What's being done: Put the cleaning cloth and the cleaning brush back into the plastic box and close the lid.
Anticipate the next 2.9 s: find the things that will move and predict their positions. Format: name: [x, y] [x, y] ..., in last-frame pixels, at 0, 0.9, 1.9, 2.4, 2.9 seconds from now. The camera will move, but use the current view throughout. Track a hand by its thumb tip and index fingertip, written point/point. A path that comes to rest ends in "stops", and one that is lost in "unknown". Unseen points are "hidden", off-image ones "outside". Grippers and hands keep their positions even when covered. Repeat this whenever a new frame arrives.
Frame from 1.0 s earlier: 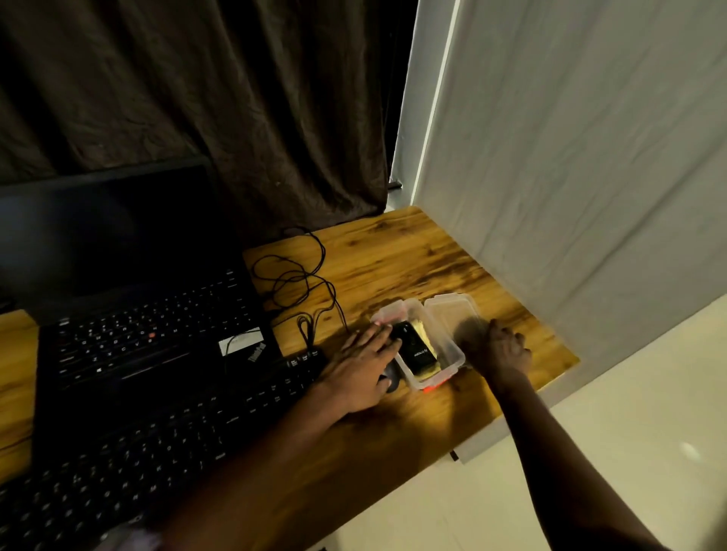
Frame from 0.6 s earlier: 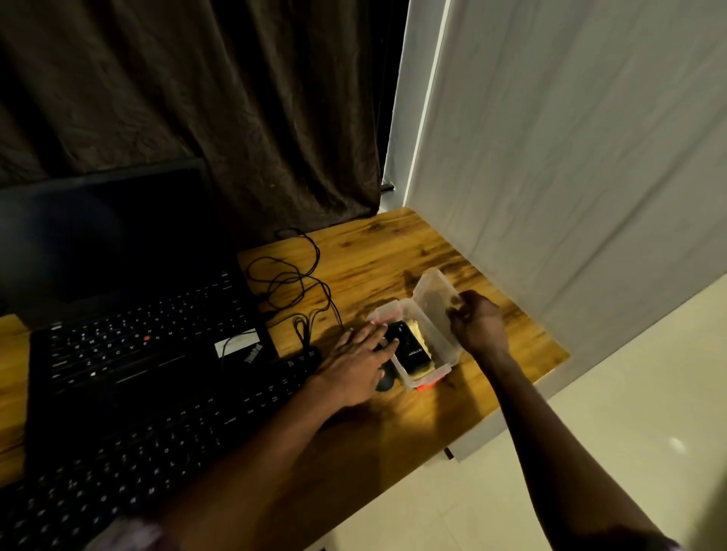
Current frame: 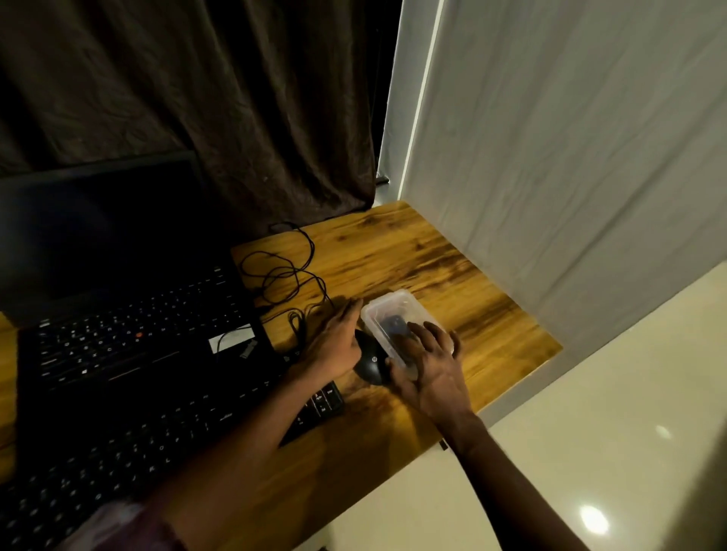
clear plastic lid: [403, 326] [417, 336] stops
left hand: [350, 337]/[359, 293] [411, 340]/[397, 298] [408, 345]/[379, 284] [407, 348]/[365, 287] [408, 343]/[377, 295]
right hand: [391, 364]/[397, 333] [449, 359]/[448, 355] [442, 375]/[435, 358] [438, 374]/[439, 351] [422, 395]/[433, 348]

